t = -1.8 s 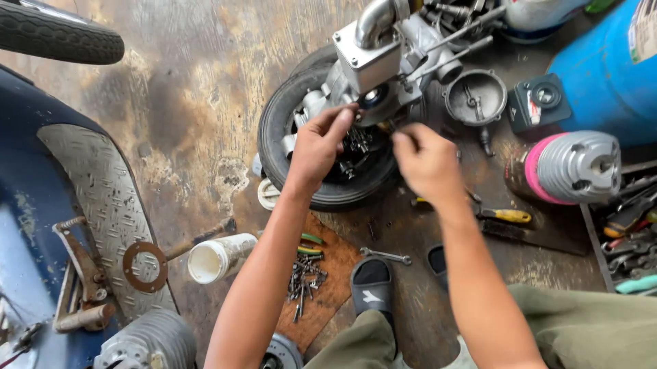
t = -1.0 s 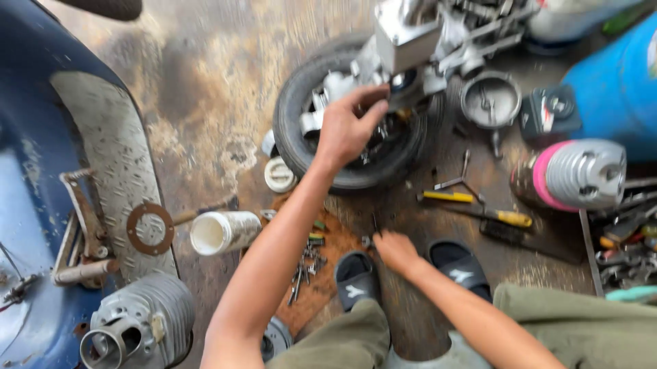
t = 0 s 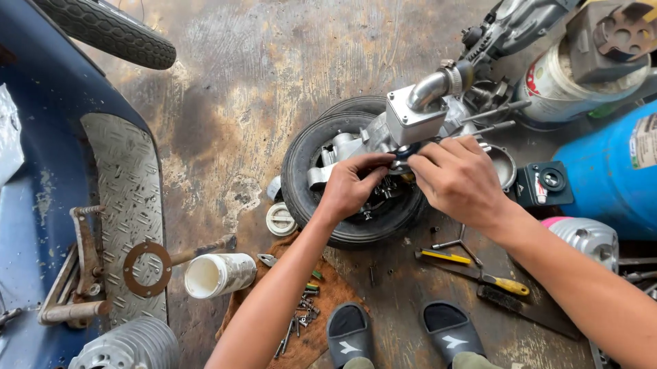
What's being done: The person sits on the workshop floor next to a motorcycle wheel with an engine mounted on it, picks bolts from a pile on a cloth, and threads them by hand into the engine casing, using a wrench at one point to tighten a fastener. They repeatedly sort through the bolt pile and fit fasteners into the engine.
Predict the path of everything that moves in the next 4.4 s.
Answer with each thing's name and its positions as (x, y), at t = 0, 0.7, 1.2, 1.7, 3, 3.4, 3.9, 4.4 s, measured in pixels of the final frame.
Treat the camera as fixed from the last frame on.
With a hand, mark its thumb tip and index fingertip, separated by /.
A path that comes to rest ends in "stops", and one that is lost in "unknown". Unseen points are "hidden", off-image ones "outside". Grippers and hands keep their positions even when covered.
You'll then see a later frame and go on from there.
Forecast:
silver combination wrench: (407, 164) (398, 168) (400, 167) (408, 175) (406, 192) (405, 194) (395, 193) (377, 197)
right hand: (413, 162)/(413, 160) (408, 160)/(406, 161) (409, 161)/(408, 161) (405, 180)/(405, 178) (395, 202)/(392, 186) (400, 208)/(403, 175) (397, 222)/(385, 206) (364, 216)/(356, 209)

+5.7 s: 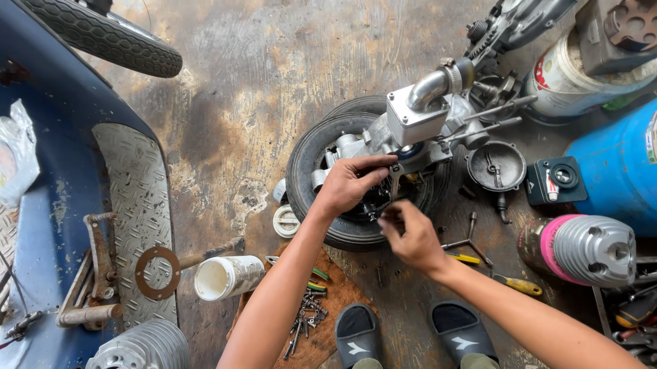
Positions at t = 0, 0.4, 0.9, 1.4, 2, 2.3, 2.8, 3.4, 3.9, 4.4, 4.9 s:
silver combination wrench: (393, 195) (377, 196) (429, 163) (434, 158) (429, 182) (404, 176) stops
left hand: (388, 173)/(393, 158) (382, 171)/(391, 158) (385, 175)/(392, 158) (384, 172)/(392, 156) (371, 166)/(381, 153) (371, 166)/(382, 156) (371, 166)/(383, 156) (371, 165)/(385, 154) (371, 170)/(388, 158) stops
right hand: (379, 219)/(386, 209) (357, 231)/(356, 205) (485, 152)/(460, 158) (453, 153)/(443, 163) (390, 170)/(400, 162) (390, 167)/(398, 172) stops

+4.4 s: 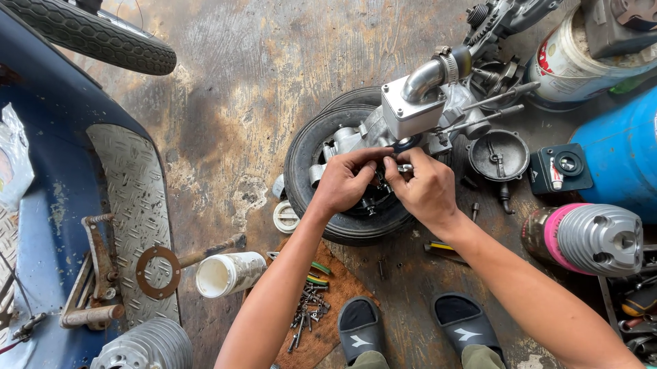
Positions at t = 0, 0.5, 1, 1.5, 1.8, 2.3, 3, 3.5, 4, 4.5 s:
silver combination wrench: (408, 168) (406, 170) (410, 170) (405, 176) (403, 172) (403, 167) (403, 170) (407, 168) (403, 172) (422, 171)
right hand: (390, 160)/(400, 164) (387, 163)/(402, 164) (388, 166)/(403, 160) (388, 166)/(394, 160) (387, 161)/(399, 162) (390, 159)/(397, 170) (391, 158)/(399, 168) (392, 158)/(399, 169) (385, 163)/(398, 162) (411, 170)/(414, 160)

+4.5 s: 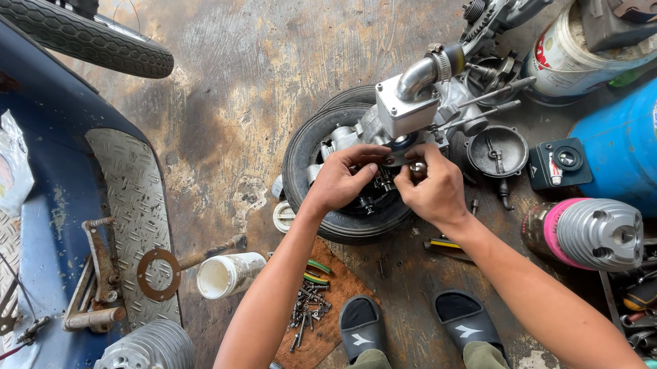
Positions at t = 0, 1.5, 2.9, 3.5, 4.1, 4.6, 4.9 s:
silver combination wrench: (419, 168) (436, 145) (439, 151) (437, 160) (453, 140) (499, 124) (481, 126)
left hand: (372, 166)/(386, 148) (369, 160)/(374, 145) (366, 158)/(374, 143) (366, 158)/(374, 143) (415, 156)/(431, 124) (420, 157)/(429, 125) (422, 156)/(428, 127)
right hand: (408, 168)/(411, 158) (421, 130)/(430, 125) (429, 135)/(437, 131) (430, 133)/(436, 137) (448, 138)/(436, 133) (546, 106)/(501, 98) (514, 113)/(501, 117)

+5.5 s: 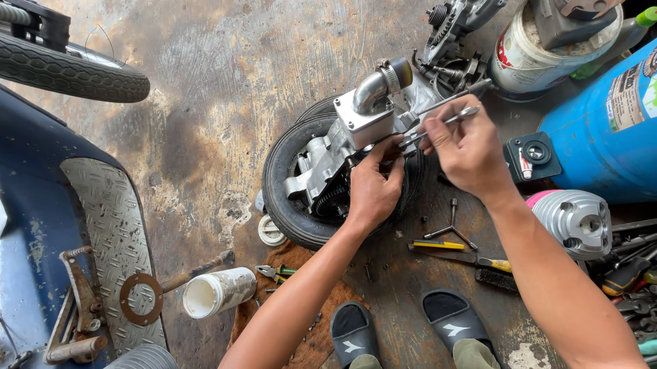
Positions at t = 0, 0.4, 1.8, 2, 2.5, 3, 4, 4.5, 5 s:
silver combination wrench: (438, 126) (443, 130) (439, 129) (425, 132) (418, 139) (413, 145) (423, 139) (461, 139) (441, 197)
left hand: (398, 160)/(400, 135) (399, 161)/(401, 135) (393, 164)/(403, 132) (394, 167)/(403, 132) (390, 169)/(399, 134) (389, 169)/(396, 139) (372, 166)/(381, 150) (329, 146)/(339, 145) (327, 152)/(336, 150)
right hand: (428, 120)/(439, 120) (454, 115)/(450, 118) (428, 131)/(419, 144) (406, 142)/(408, 156) (399, 143)/(409, 147) (395, 144)/(413, 144) (402, 140)/(409, 143) (451, 148)/(437, 146) (443, 206)/(447, 204)

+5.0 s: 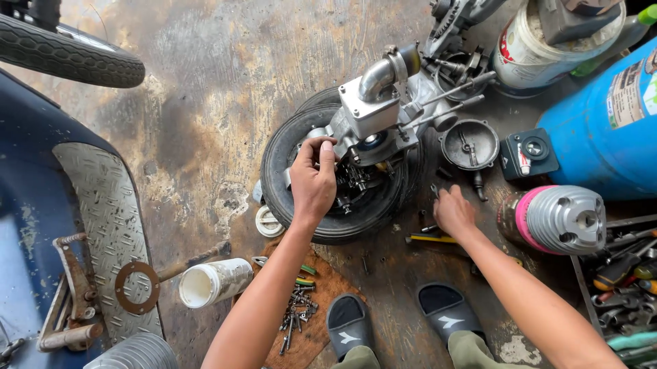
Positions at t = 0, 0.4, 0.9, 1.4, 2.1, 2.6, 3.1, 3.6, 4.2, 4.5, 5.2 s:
silver combination wrench: (436, 193) (435, 198) (432, 202) (434, 206) (441, 214) stops
left hand: (327, 144)/(336, 142) (293, 142)/(305, 139) (298, 144)/(309, 143) (299, 143)/(311, 142) (309, 145)/(318, 144) (308, 146)/(317, 144) (311, 145)/(320, 142) (319, 146)/(326, 142) (316, 146)/(325, 142) (320, 143)/(320, 127) (317, 139)/(322, 124)
right hand: (437, 202)/(441, 200) (437, 209)/(444, 201) (433, 212)/(440, 202) (390, 175)/(393, 183) (390, 176)/(392, 181) (388, 183)/(392, 182) (394, 174)/(385, 191) (390, 173)/(384, 189) (391, 173)/(387, 195) (396, 176)/(384, 187) (395, 172)/(388, 185)

